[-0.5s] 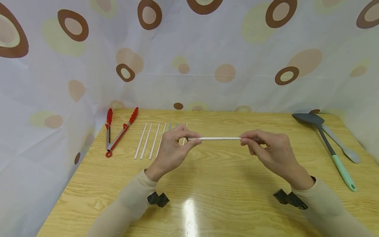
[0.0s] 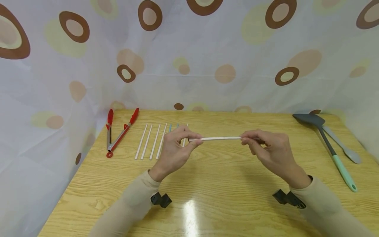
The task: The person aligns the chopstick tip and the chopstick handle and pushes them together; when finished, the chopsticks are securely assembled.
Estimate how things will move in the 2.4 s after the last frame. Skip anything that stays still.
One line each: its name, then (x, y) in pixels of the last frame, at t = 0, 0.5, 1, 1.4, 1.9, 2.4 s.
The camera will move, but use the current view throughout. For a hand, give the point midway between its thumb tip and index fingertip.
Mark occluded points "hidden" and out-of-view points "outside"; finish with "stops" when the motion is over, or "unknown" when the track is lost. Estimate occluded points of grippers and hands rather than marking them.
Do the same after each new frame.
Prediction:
white two-piece chopstick: (216, 138) (222, 144) (220, 145) (208, 134) (203, 136) (199, 140)
left hand: (207, 139) (211, 149) (213, 154) (205, 150) (203, 152) (202, 153)
right hand: (244, 138) (245, 141) (237, 136) (234, 134) (214, 135) (205, 132)

